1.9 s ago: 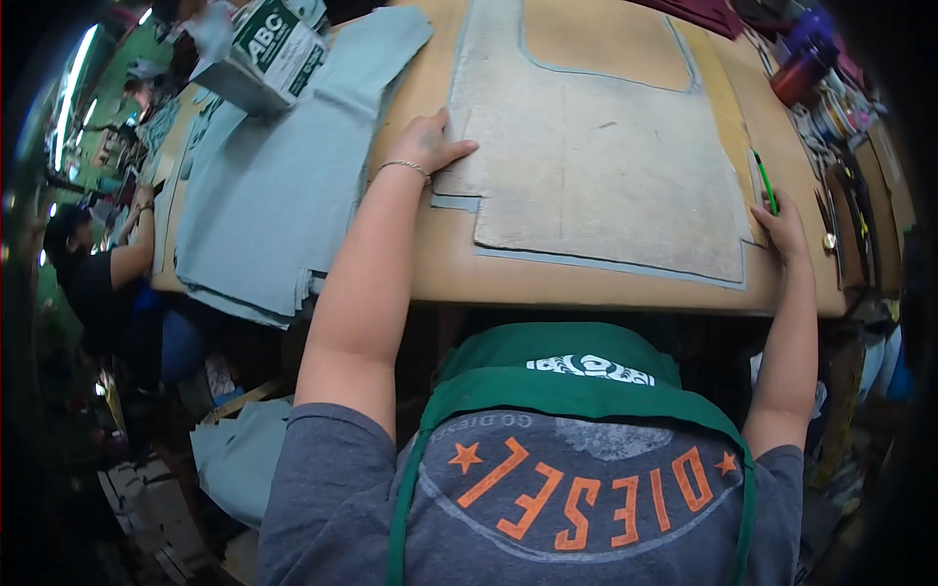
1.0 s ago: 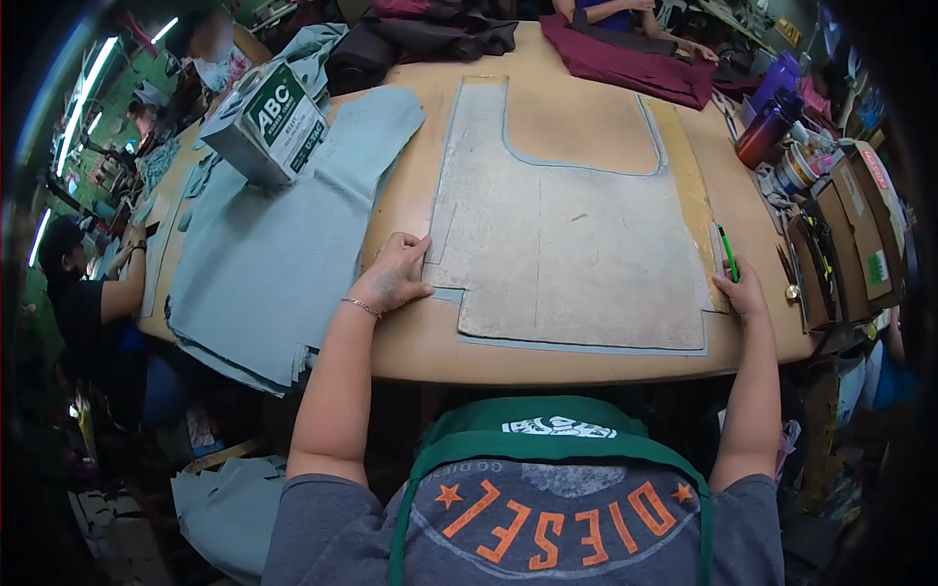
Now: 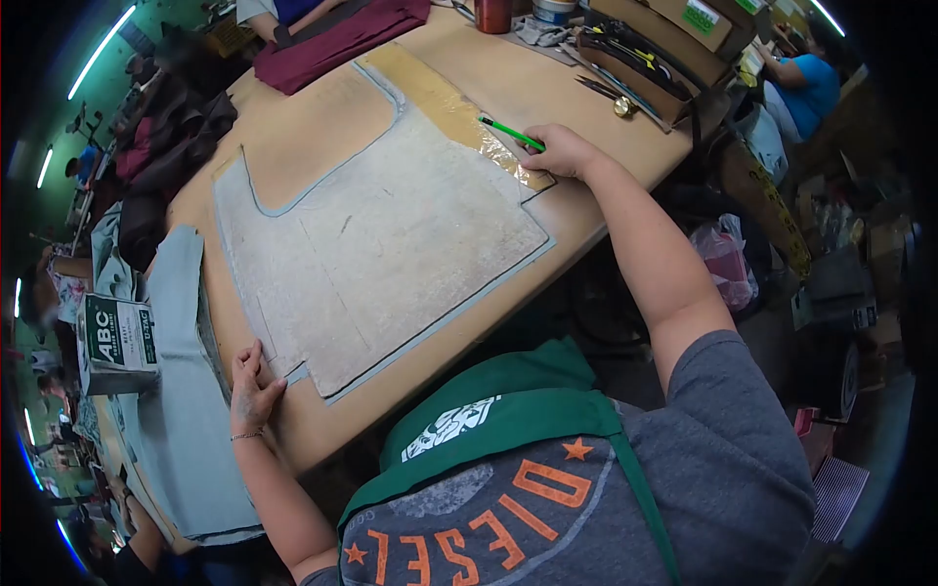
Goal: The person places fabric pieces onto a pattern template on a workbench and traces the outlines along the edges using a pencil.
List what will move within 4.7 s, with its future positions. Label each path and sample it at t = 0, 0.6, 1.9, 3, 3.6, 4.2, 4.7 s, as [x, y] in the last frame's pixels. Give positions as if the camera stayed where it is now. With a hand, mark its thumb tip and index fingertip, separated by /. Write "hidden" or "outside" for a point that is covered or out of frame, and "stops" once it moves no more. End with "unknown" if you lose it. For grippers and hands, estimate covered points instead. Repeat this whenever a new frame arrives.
green pencil: [511, 133] [514, 133] [533, 99] [300, 317] [325, 344] [366, 348] [536, 225]
left hand: [282, 387]/[257, 341] [285, 384]/[260, 343] [274, 364]/[246, 335] unknown
right hand: [525, 166]/[524, 149] [526, 166]/[527, 150] [519, 129]/[517, 116] [290, 360]/[295, 354] [311, 379]/[314, 371] [349, 382]/[351, 373] [506, 258]/[511, 251]

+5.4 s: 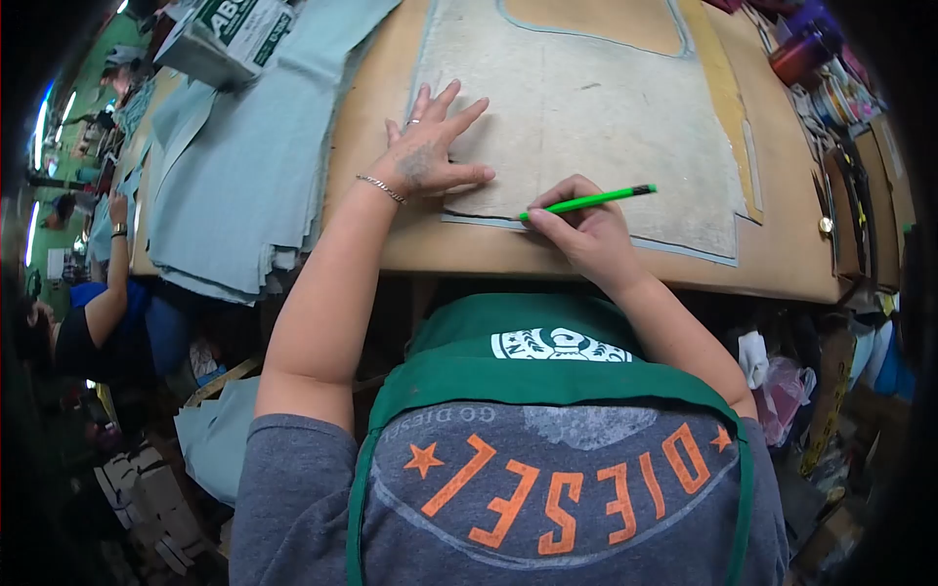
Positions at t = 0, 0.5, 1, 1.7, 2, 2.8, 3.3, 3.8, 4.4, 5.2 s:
green pencil: [589, 201] [516, 196] [800, 259] [777, 248] [776, 251] [779, 215] [798, 222] [824, 249] [490, 29] [405, 56]
left hand: [492, 185]/[481, 107] [463, 205]/[450, 117] [458, 204]/[454, 115] [720, 250]/[737, 199] [719, 248]/[737, 198] [721, 248]/[737, 198] [722, 248]/[738, 198] [719, 232]/[725, 184] [525, 99]/[508, 59] [526, 87]/[507, 60]
right hand: [535, 215]/[546, 210] [470, 211]/[487, 209] [769, 249]/[775, 250] [754, 225]/[756, 230] [752, 229]/[755, 231] [754, 205]/[757, 211] [766, 207]/[768, 213] [814, 231]/[810, 230] [464, 70]/[476, 65] [397, 93]/[405, 82]

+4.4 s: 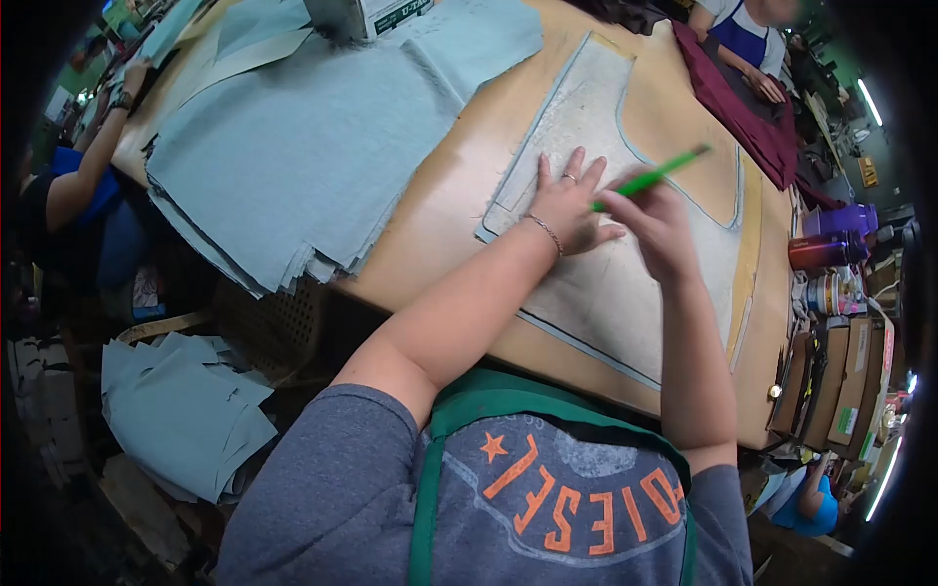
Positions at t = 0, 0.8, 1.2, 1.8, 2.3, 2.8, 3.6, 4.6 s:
green pencil: [648, 179] [535, 125] [595, 43] [628, 17] [500, 142] [519, 133] [645, 32] [737, 215]
left hand: [611, 225]/[614, 180] [616, 215]/[608, 176] [617, 227]/[616, 178] [618, 223]/[615, 175] [614, 207]/[610, 173] [616, 217]/[610, 182] [618, 223]/[615, 177] [625, 88]/[611, 58]
right hand: [608, 199]/[614, 196] [510, 157]/[520, 150] [571, 59]/[578, 59] [598, 15]/[604, 18] [479, 185]/[486, 175] [498, 168]/[505, 160] [620, 26]/[623, 31] [718, 198]/[716, 201]

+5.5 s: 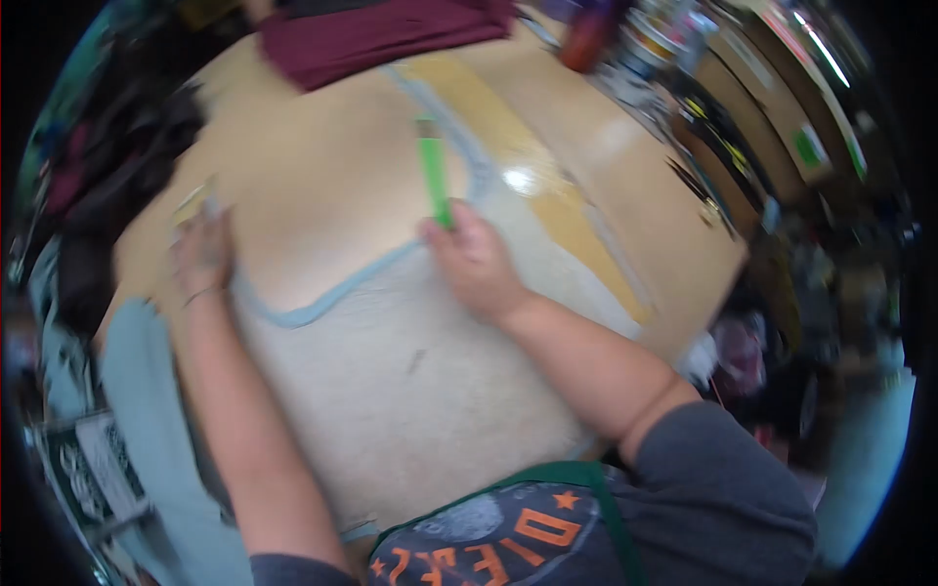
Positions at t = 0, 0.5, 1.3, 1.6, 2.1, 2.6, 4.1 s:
green pencil: [434, 176] [196, 137] [193, 132] [209, 119] [214, 156] [252, 299] [420, 22]
left hand: [225, 212]/[200, 207] [207, 225]/[192, 211] stops
right hand: [423, 228]/[429, 234] [174, 171]/[184, 168] [178, 175]/[185, 168] [196, 158]/[206, 149] [200, 188]/[209, 176] [239, 320]/[242, 312] [390, 41]/[398, 40]

